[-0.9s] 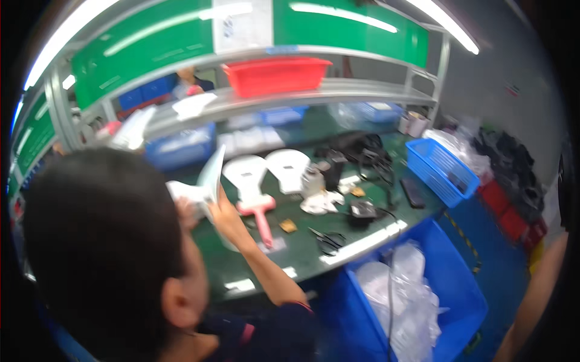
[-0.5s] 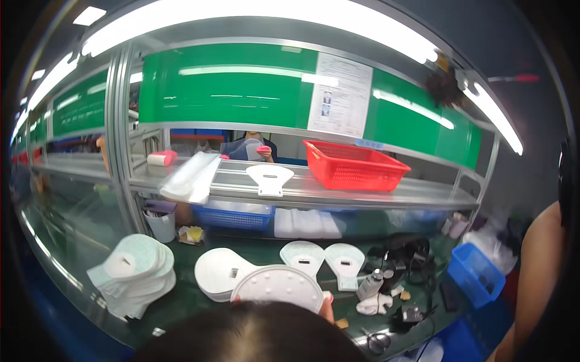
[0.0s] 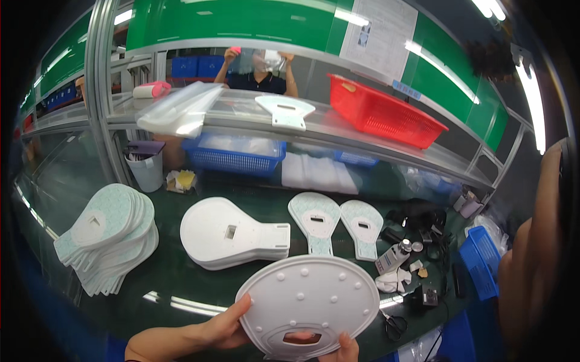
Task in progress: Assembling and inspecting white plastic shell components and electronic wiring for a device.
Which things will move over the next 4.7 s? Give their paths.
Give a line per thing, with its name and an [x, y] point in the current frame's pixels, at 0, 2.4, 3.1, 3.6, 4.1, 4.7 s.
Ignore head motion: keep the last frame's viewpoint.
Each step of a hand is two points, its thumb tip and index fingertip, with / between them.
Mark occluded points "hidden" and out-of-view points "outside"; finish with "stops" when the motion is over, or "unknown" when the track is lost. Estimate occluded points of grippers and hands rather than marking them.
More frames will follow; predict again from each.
white paddle-shaped plastic shell: [306, 305] [283, 297] [285, 294] [297, 293] [289, 298] [285, 294]
right hand: [333, 327]/[323, 308] [321, 313]/[309, 294] [319, 306]/[310, 289] [332, 305]/[318, 292] [324, 308]/[311, 293] [311, 305]/[289, 298]

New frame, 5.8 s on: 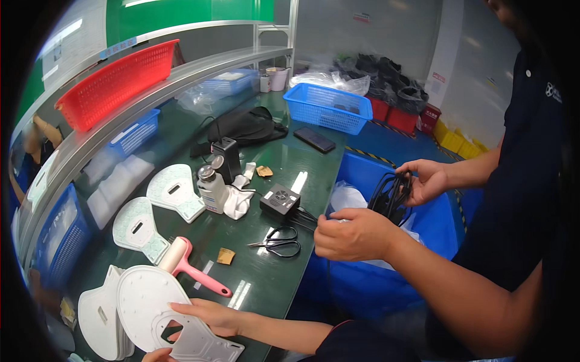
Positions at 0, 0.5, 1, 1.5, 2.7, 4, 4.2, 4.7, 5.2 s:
left hand: outside/[170, 352] outside/[190, 361] unknown

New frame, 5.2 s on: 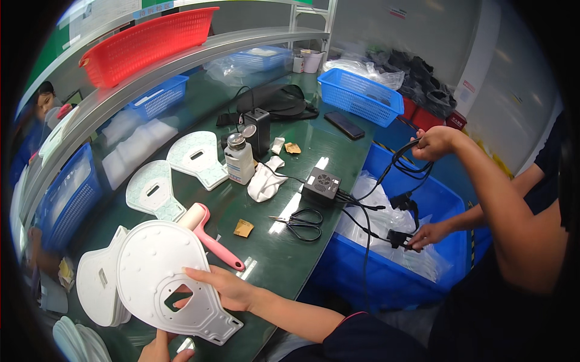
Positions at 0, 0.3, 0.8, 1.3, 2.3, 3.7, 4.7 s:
left hand: [189, 354]/[174, 332] [184, 348]/[168, 332] [175, 342]/[164, 324] [163, 329]/[143, 299] [147, 321]/[133, 301] [146, 323]/[132, 300] [144, 321]/[126, 293]
right hand: [188, 270]/[172, 274] [189, 271]/[171, 274] [188, 270]/[171, 272] [190, 270]/[171, 271] [184, 279]/[166, 272] stops

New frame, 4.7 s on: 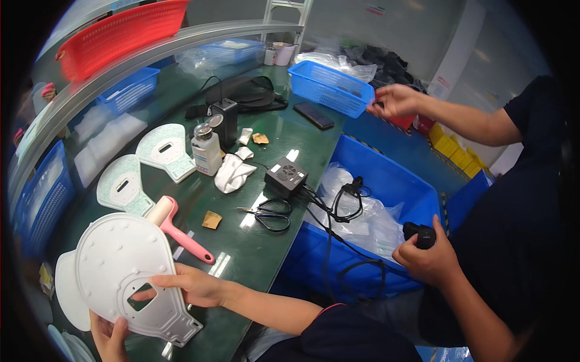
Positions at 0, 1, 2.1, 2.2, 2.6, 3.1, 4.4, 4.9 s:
white paddle-shaped plastic shell: [130, 275] [143, 273] [135, 279] stops
left hand: [121, 321]/[101, 292] [132, 313]/[127, 289] [141, 313]/[128, 293] [134, 311]/[127, 296] [129, 311]/[122, 295] [134, 312]/[123, 295] [126, 312]/[119, 300] [122, 313]/[118, 304]
right hand: [155, 277]/[136, 267] [177, 278]/[162, 260] [163, 285]/[145, 276] [159, 285]/[142, 276] [156, 282]/[139, 275] [155, 285]/[138, 275] stops

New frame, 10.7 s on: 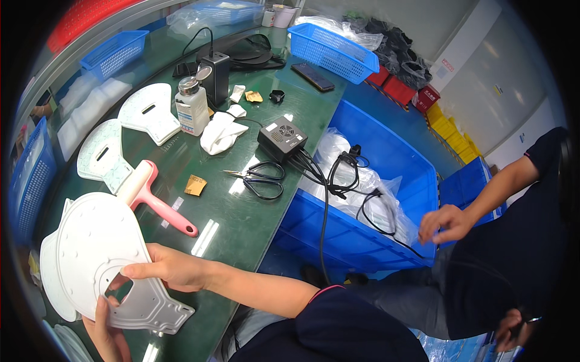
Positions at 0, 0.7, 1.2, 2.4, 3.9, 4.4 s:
left hand: [96, 298]/[93, 284] [97, 298]/[92, 284] [98, 297]/[94, 283] [107, 301]/[98, 281] [111, 298]/[107, 278] [112, 291]/[113, 273]
right hand: [128, 274]/[108, 263] [127, 274]/[107, 265] [128, 273]/[110, 266] [131, 270]/[116, 265] [139, 267]/[123, 260] [148, 261]/[133, 243]

